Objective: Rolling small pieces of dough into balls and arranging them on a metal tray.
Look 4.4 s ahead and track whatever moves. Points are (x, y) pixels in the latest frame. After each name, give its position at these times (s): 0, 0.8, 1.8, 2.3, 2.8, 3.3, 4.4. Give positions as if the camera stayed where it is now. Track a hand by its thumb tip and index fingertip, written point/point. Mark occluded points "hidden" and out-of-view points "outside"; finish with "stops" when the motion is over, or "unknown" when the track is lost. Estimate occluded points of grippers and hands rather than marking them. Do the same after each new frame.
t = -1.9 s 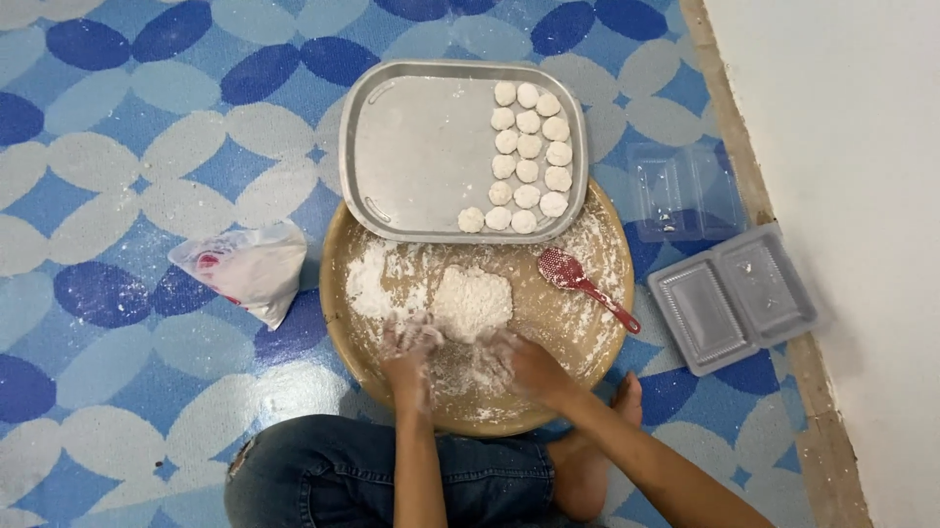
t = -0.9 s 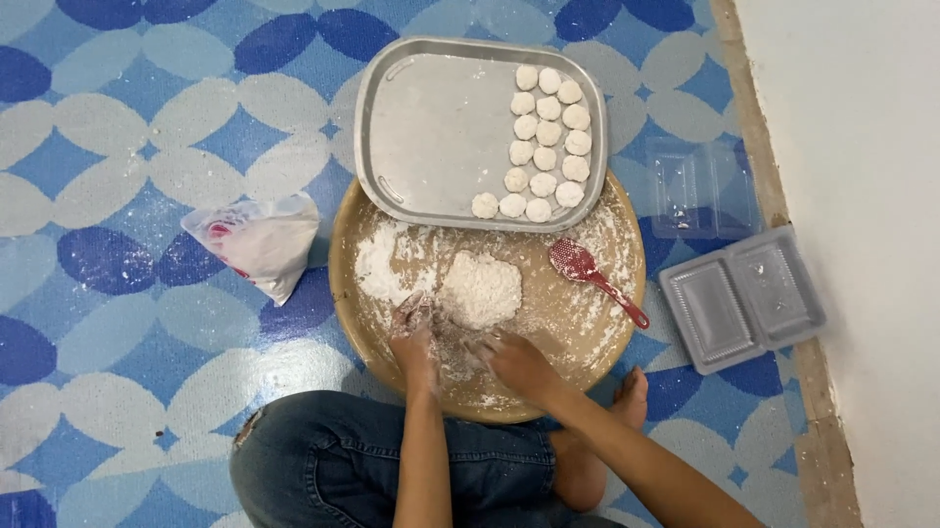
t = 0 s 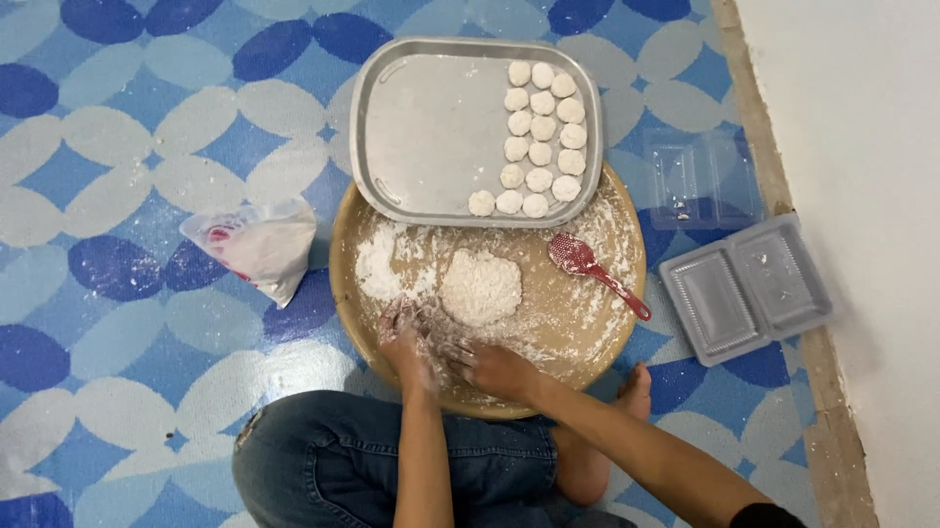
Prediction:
left hand: (418, 313)/(387, 315) (431, 305)/(413, 313) (467, 323)/(453, 304) (493, 334)/(487, 305) (485, 328)/(485, 314) (486, 330)/(480, 330) (476, 332)/(467, 323)
right hand: (465, 363)/(460, 361) (510, 363)/(505, 346) (504, 347)/(505, 323) (517, 323)/(517, 310) (511, 334)/(513, 326) (517, 337)/(516, 303) (510, 340)/(508, 324)

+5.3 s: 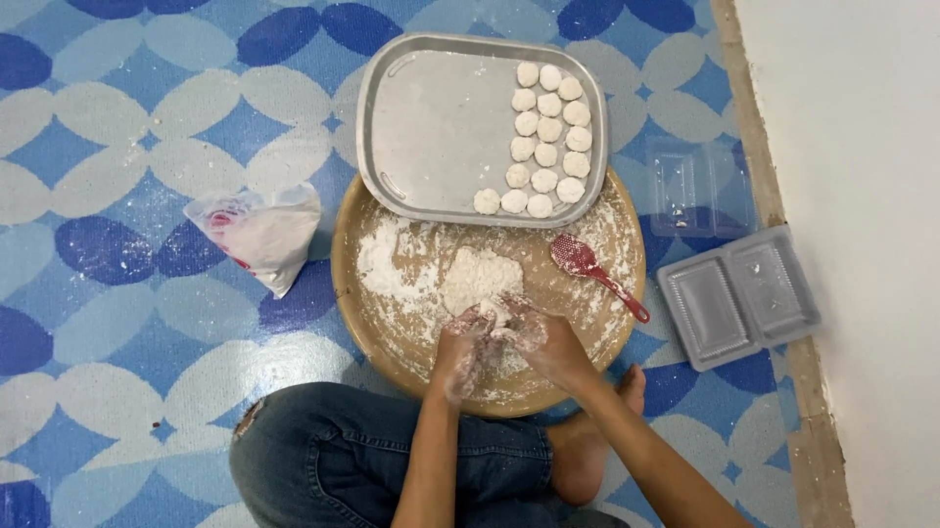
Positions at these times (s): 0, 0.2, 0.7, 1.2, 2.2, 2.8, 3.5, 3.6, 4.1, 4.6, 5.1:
small white dough ball: (495, 311) (505, 300) (510, 308) (482, 306) (508, 317) (499, 306) (506, 307) (502, 305) (508, 328) (506, 318) (505, 316)
left hand: (491, 329)/(482, 327) (481, 320)/(499, 303) (485, 330)/(476, 324) (507, 320)/(494, 308) (487, 342)/(473, 327) (497, 324)/(486, 313) (516, 304)/(505, 297) (491, 295)/(498, 291) (506, 301)/(510, 289) (499, 337)/(497, 320) (507, 309)/(498, 312)
right hand: (516, 342)/(519, 338) (530, 324)/(531, 320) (545, 324)/(552, 313) (491, 348)/(489, 333) (540, 327)/(541, 322) (528, 331)/(527, 319) (529, 328)/(530, 298) (531, 335)/(533, 305) (510, 341)/(511, 331) (522, 336)/(521, 326) (533, 337)/(531, 296)

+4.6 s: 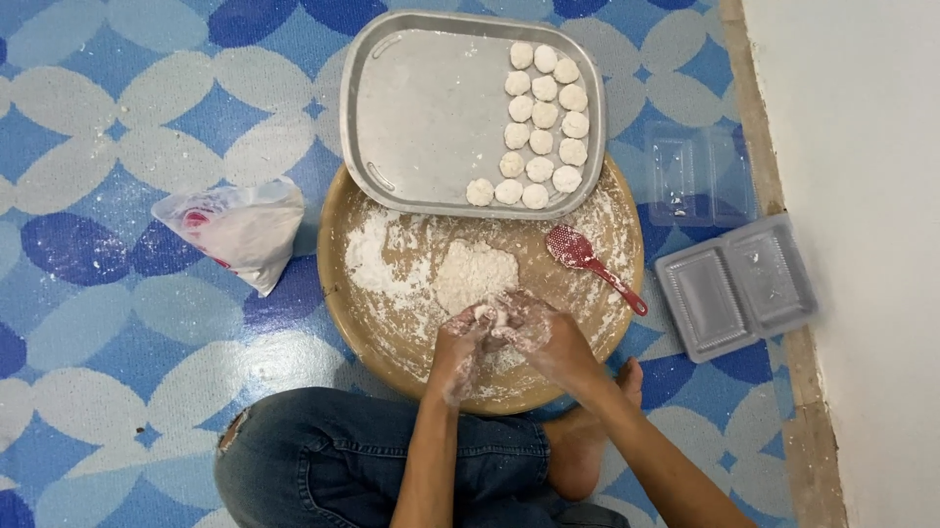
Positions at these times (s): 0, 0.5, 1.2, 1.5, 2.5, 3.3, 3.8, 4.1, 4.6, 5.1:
small white dough ball: (495, 315) (494, 315) (496, 316) (486, 343) (481, 314) (503, 348) (510, 339) (482, 327) (510, 296) (507, 311)
left hand: (488, 335)/(486, 316) (497, 311)/(488, 311) (452, 341)/(482, 313) (464, 305)/(487, 302) (439, 295)/(487, 275) (466, 320)/(487, 271) (469, 294)/(518, 278) (482, 304)/(465, 264) (505, 319)/(463, 298) (491, 315)/(486, 314)
right hand: (512, 336)/(511, 326) (524, 336)/(521, 293) (492, 333)/(503, 326) (495, 351)/(490, 330) (537, 284)/(501, 263) (533, 289)/(500, 240) (535, 298)/(516, 232) (508, 352)/(510, 304) (524, 314)/(531, 304) (525, 329)/(518, 314)

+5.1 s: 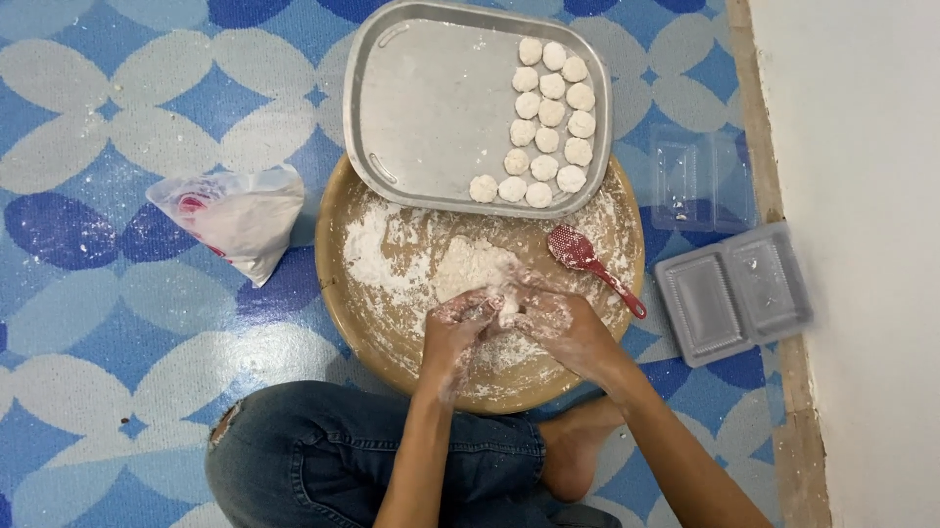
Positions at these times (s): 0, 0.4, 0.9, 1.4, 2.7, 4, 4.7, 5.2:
small white dough ball: (508, 308) (501, 311) (498, 302) (501, 283) (373, 245) (373, 245) hidden hidden
left hand: (492, 311)/(486, 310) (492, 322)/(477, 310) (482, 283)/(473, 301) (478, 303)/(446, 294) (471, 307)/(459, 301) (471, 273)/(476, 266) (396, 263)/(398, 259) (374, 274)/(381, 245)
right hand: (527, 327)/(520, 311) (513, 340)/(505, 294) (509, 317)/(503, 305) (504, 303)/(503, 263) (494, 312)/(490, 279) (499, 287)/(479, 287) (484, 292)/(487, 296) (487, 277)/(493, 291)

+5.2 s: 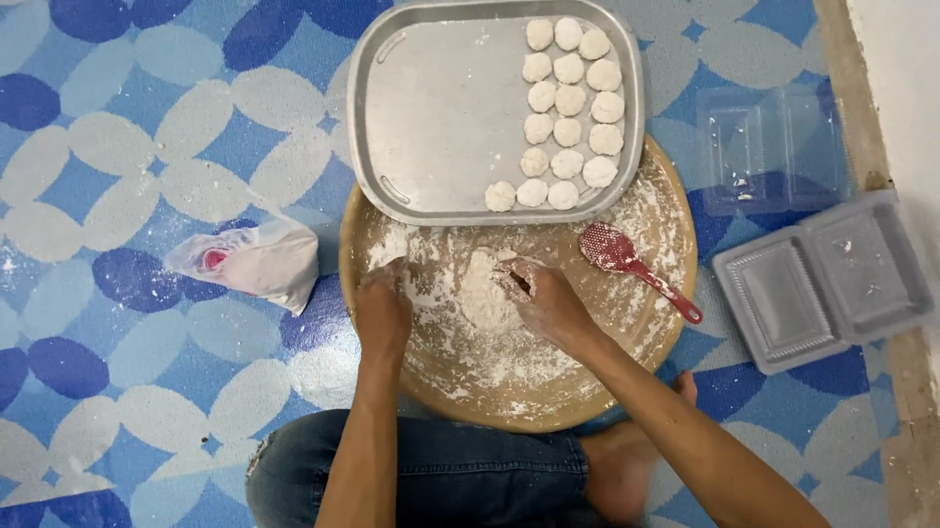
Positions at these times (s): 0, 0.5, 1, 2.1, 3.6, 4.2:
small white dough ball: hidden hidden (461, 287) (499, 306) (495, 305) (484, 305)
left hand: (393, 293)/(399, 263) (388, 290)/(392, 259) (447, 287)/(447, 280) (507, 319)/(491, 304) (506, 335)/(490, 299) (486, 307)/(470, 292)
right hand: (501, 290)/(511, 303) (515, 298)/(520, 309) (492, 306)/(491, 285) (525, 313)/(526, 295) (529, 305)/(532, 284) (516, 319)/(527, 298)

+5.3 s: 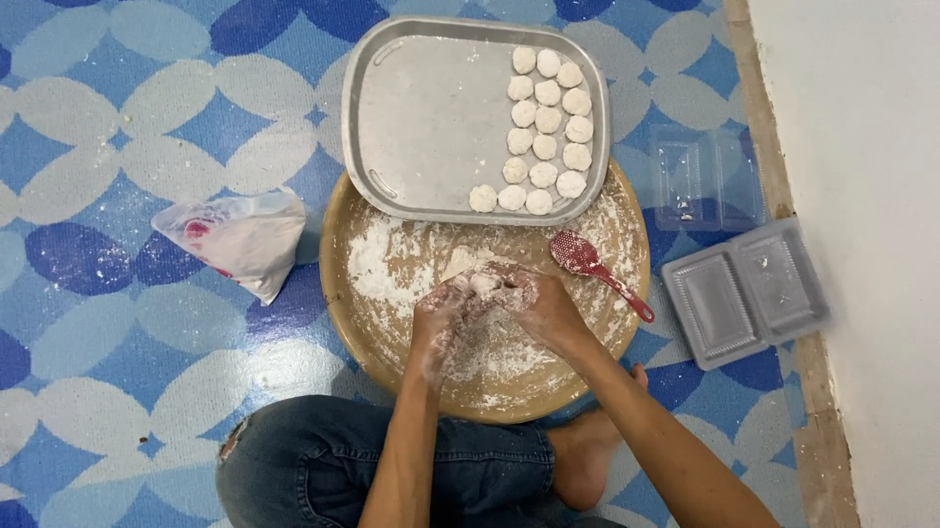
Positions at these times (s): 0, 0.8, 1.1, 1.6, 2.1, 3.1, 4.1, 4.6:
small white dough ball: (483, 283) (498, 278) (528, 275) (503, 282) (495, 291) (487, 285) (486, 287) (499, 280)
left hand: (474, 299)/(465, 301) (469, 305)/(452, 277) (491, 308)/(471, 266) (495, 300)/(473, 269) (491, 303)/(479, 277) (485, 300)/(468, 280) (488, 302)/(466, 276) (472, 305)/(452, 292)
right hand: (497, 299)/(498, 294) (514, 288)/(520, 271) (529, 281)/(533, 268) (533, 291)/(537, 275) (518, 297)/(523, 280) (517, 313)/(521, 290) (511, 306)/(518, 277) (514, 292)/(517, 273)

